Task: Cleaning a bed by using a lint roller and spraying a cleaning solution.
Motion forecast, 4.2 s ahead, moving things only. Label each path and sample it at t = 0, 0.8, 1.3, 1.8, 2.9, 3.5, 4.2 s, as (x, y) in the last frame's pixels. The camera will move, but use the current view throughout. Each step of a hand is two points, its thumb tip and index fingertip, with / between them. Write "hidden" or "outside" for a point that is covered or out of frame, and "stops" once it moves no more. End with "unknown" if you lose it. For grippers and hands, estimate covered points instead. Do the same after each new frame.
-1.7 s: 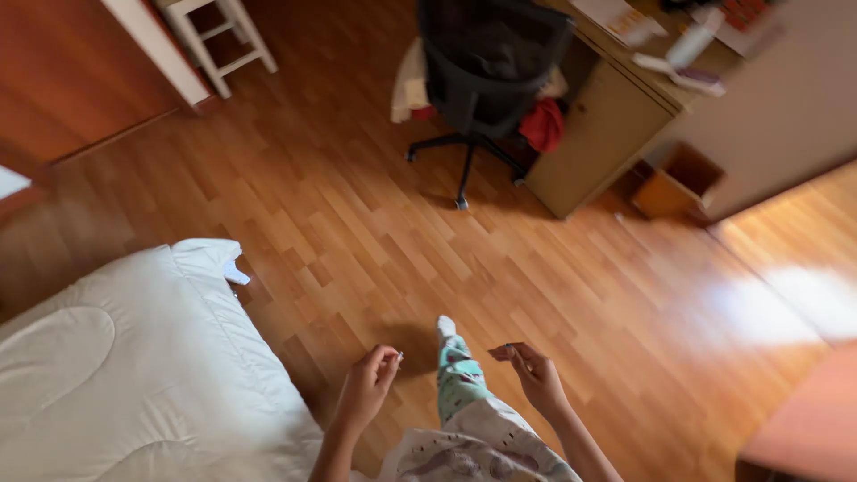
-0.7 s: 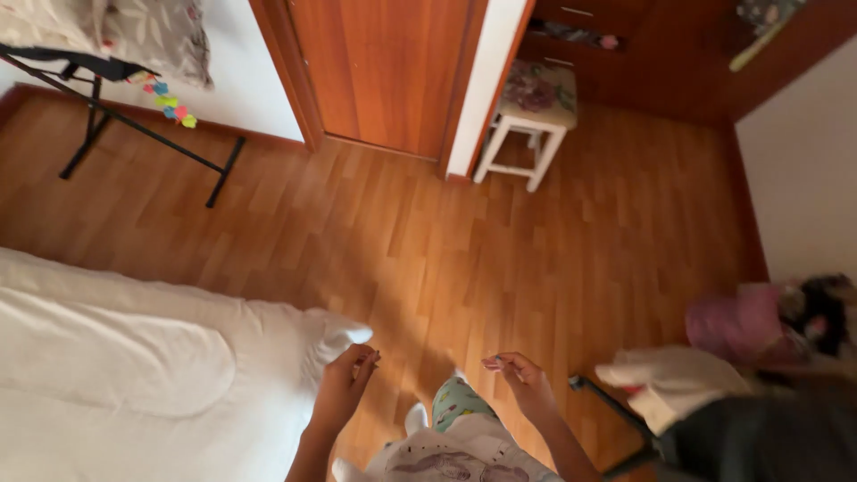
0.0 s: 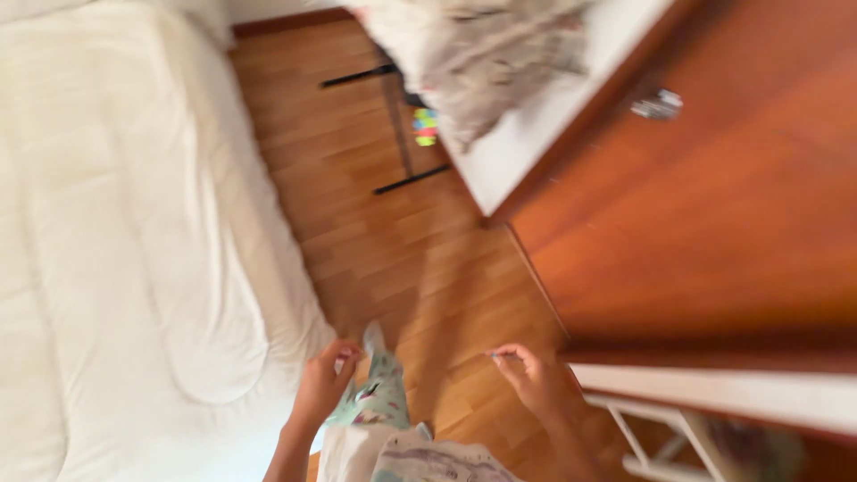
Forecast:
cream quilted comforter: (107, 228) (107, 228) (107, 228) (107, 228) (84, 147) (86, 164) (113, 214)
left hand: (356, 357)/(354, 351) (223, 109)/(216, 106) (125, 46)/(127, 46) outside (188, 43)/(195, 52) (222, 54)/(226, 66) (252, 147)/(258, 154)
right hand: (497, 360)/(494, 357) (346, 112)/(345, 111) outside outside outside outside (198, 54)/(209, 61)

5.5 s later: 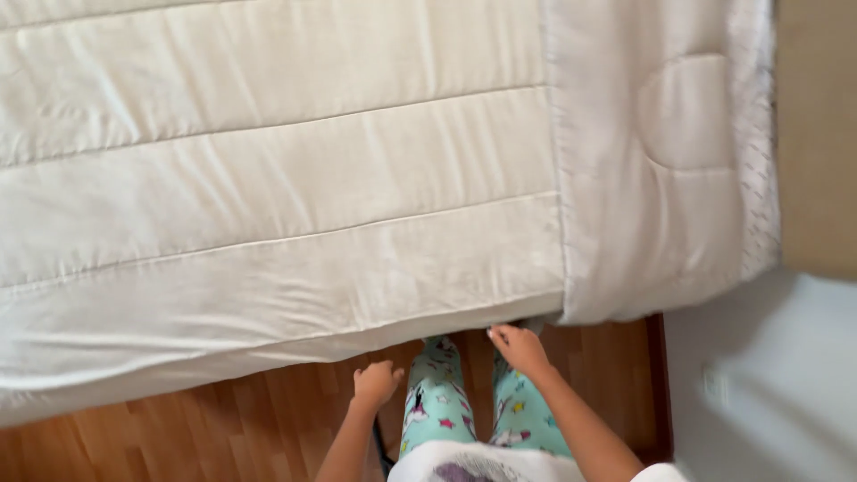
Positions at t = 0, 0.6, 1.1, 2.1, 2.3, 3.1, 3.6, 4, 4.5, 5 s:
cream quilted comforter: (321, 174) (321, 174) (443, 136) (536, 135) stops
white dotted bed sheet: (757, 147) (757, 147) (710, 134) (785, 144) (802, 158) (651, 182) (650, 176) (651, 181) (653, 190) (642, 192)
left hand: (402, 378)/(389, 354) (544, 299)/(537, 288) (612, 320)/(623, 272) (747, 177)/(717, 191) (754, 184)/(732, 192) (565, 241)/(555, 247) (549, 293)/(531, 282) (526, 297)/(524, 296) (525, 296)/(524, 294) (520, 293)/(518, 295)
right hand: (490, 336)/(495, 323) (667, 327)/(667, 320) (695, 280)/(706, 279) (748, 327)/(750, 317) (757, 363)/(772, 342) (539, 388)/(543, 391) (672, 308)/(658, 314) (654, 364)/(653, 359) (658, 399)/(646, 400) (688, 370)/(698, 374)

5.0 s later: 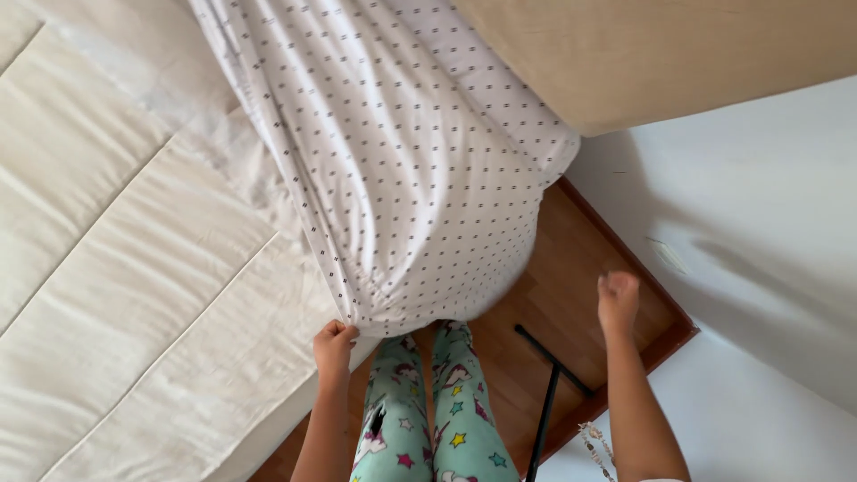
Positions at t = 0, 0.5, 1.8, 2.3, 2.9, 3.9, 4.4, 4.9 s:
cream quilted comforter: (127, 268) (127, 268) (127, 268) (127, 268) (127, 268) (127, 268) outside outside
white dotted bed sheet: (388, 154) (380, 113) hidden hidden hidden hidden hidden hidden
left hand: (354, 330)/(349, 337) (346, 337)/(347, 342) outside outside outside outside outside outside
right hand: (600, 279)/(615, 276) (560, 263)/(562, 252) outside outside outside outside outside outside

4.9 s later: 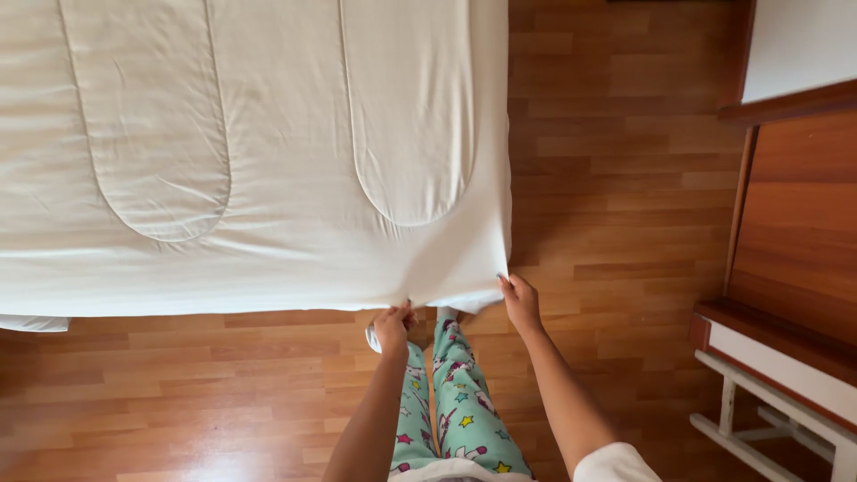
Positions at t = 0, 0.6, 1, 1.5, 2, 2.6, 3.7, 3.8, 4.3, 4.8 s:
cream quilted comforter: (268, 120) outside stops
left hand: (407, 306)/(410, 313) (207, 386)/(228, 379) outside outside outside outside unknown
right hand: (499, 277)/(507, 290) (494, 268)/(495, 263) outside outside outside outside outside outside outside outside

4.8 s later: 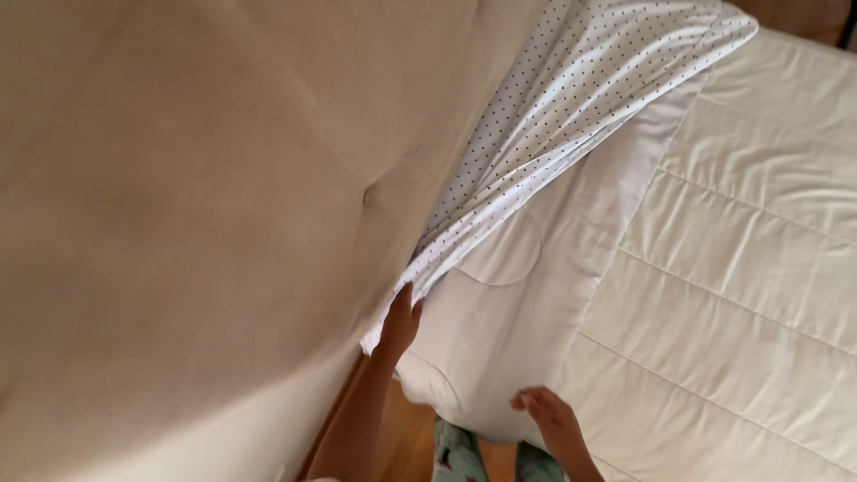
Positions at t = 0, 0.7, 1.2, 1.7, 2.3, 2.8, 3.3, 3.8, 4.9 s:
white dotted bed sheet: (549, 120) (520, 175) (492, 232) (497, 290) (499, 312) (488, 315) (487, 325) (488, 308) (500, 282)
left hand: (421, 301)/(410, 282) (432, 311)/(427, 310) (430, 414)/(421, 399) outside/(517, 481) (421, 394)/(410, 375) (400, 385)/(383, 366) (404, 387)/(402, 377) (402, 375)/(394, 368) (404, 372)/(399, 363)
right hand: (527, 399)/(519, 399) (501, 396)/(494, 396) (513, 371)/(511, 363) (543, 404)/(545, 405) (523, 448)/(525, 445) (556, 452)/(563, 451) (549, 478)/(547, 477) (546, 449)/(554, 462) (554, 467)/(561, 471)

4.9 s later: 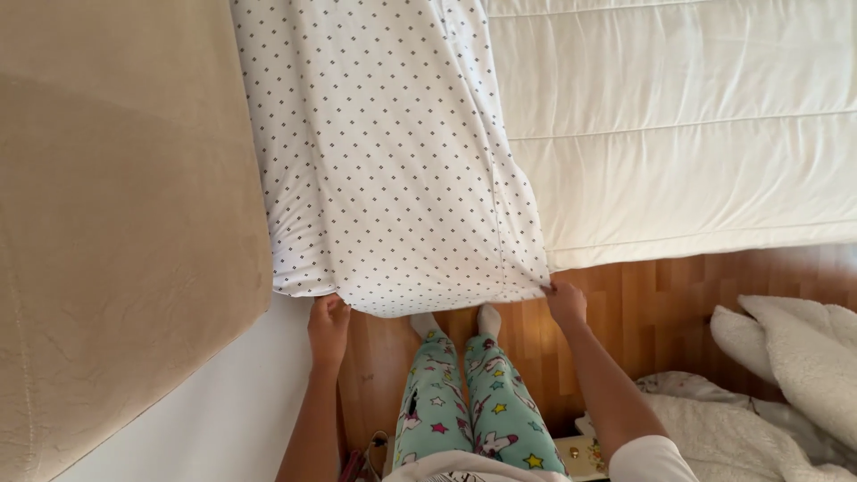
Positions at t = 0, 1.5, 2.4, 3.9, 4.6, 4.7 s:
left hand: (350, 307)/(341, 302) outside outside outside outside outside
right hand: (539, 290)/(547, 289) outside outside outside outside outside

